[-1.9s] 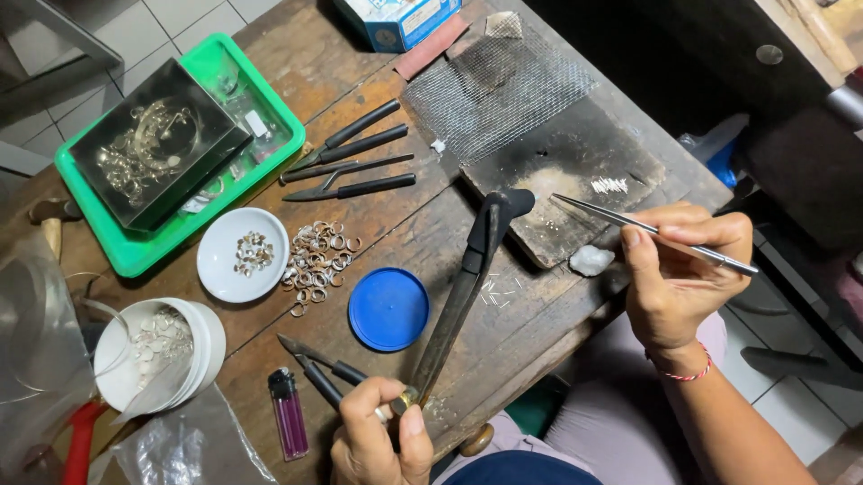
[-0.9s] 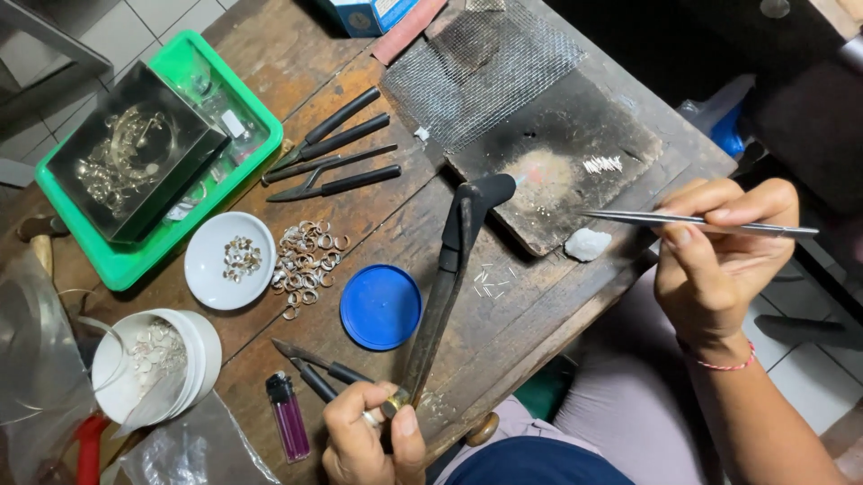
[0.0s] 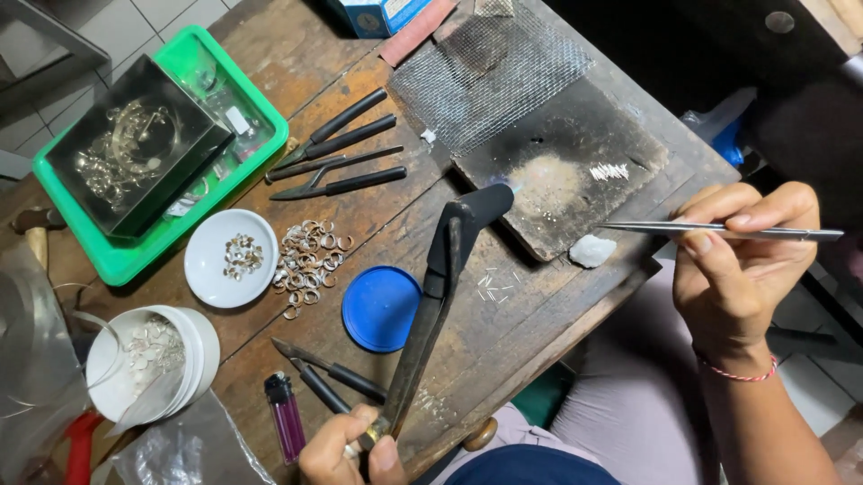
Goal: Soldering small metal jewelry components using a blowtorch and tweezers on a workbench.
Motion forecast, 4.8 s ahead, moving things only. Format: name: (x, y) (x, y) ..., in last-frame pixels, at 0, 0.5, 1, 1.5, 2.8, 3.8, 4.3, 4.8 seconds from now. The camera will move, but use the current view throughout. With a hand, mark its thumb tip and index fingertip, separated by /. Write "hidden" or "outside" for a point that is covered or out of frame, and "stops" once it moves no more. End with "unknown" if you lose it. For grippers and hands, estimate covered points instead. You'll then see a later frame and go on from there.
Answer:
black blowtorch: (430, 310) (466, 311) (459, 311) (471, 312) (474, 305) (431, 299) (433, 299) (458, 297)
long steel tweezers: (720, 230) (662, 237) (670, 236) (668, 237) (671, 231) (756, 200) (758, 187) (632, 317)
left hand: (380, 438)/(361, 419) (400, 430)/(393, 411) (393, 429)/(384, 414) (406, 425)/(399, 409) (419, 414)/(399, 396) (395, 420)/(364, 405) (394, 423)/(364, 405) (407, 434)/(385, 403)
right hand: (695, 232)/(746, 227) (640, 229)/(690, 241) (648, 227)/(698, 237) (642, 228)/(692, 238) (645, 223)/(694, 232) (711, 185)/(785, 192) (702, 169)/(788, 171) (594, 307)/(649, 314)

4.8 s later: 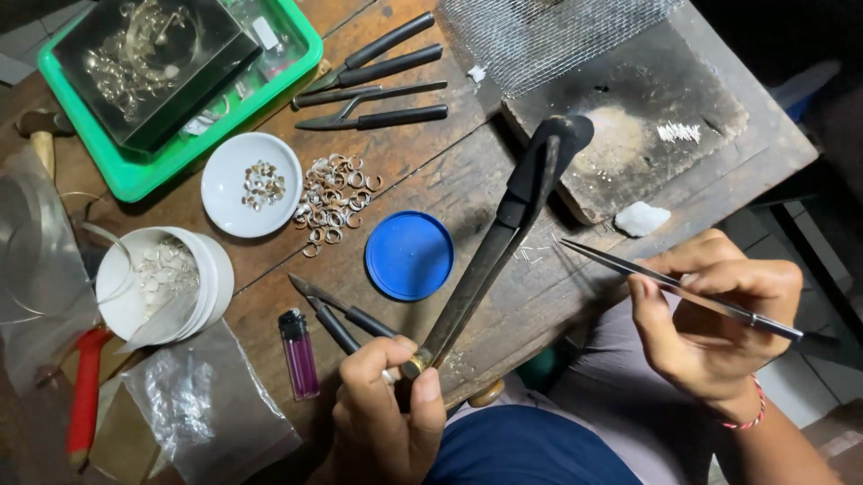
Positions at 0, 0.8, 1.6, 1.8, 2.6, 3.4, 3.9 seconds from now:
black blowtorch: (494, 248) (488, 247) (504, 251) (504, 253) (504, 253) (490, 256) (481, 266)
long steel tweezers: (681, 288) (770, 235) (738, 195) (741, 194) (772, 198) (782, 214) (756, 198)
left hand: (426, 381)/(404, 349) (424, 372)/(404, 348) (437, 369)/(419, 346) (439, 371)/(418, 343) (440, 367)/(422, 344) (433, 365)/(412, 346) (408, 383)/(392, 365)
right hand: (638, 274)/(703, 286) (700, 215)/(795, 225) (714, 183)/(773, 201) (715, 183)/(777, 199) (747, 190)/(802, 201) (752, 216)/(810, 214) (734, 186)/(797, 203)

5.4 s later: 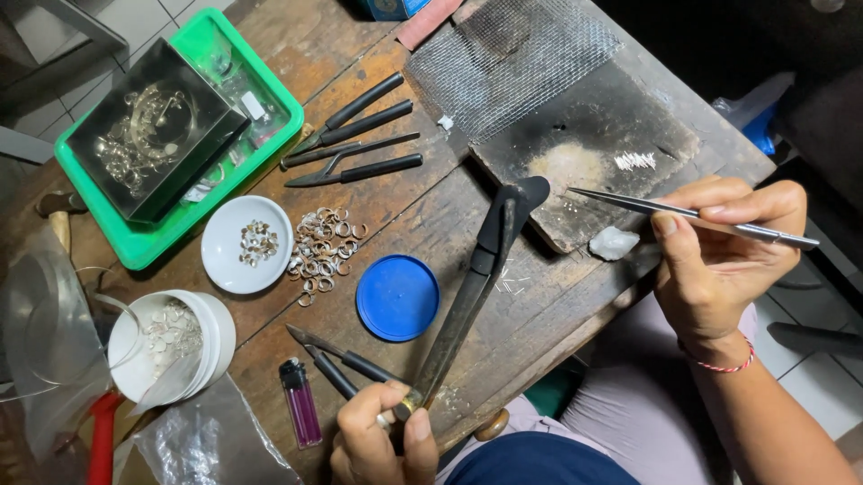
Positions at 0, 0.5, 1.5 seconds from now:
left hand: (414, 413)/(396, 395) (429, 407)/(411, 384) (432, 406)/(413, 385)

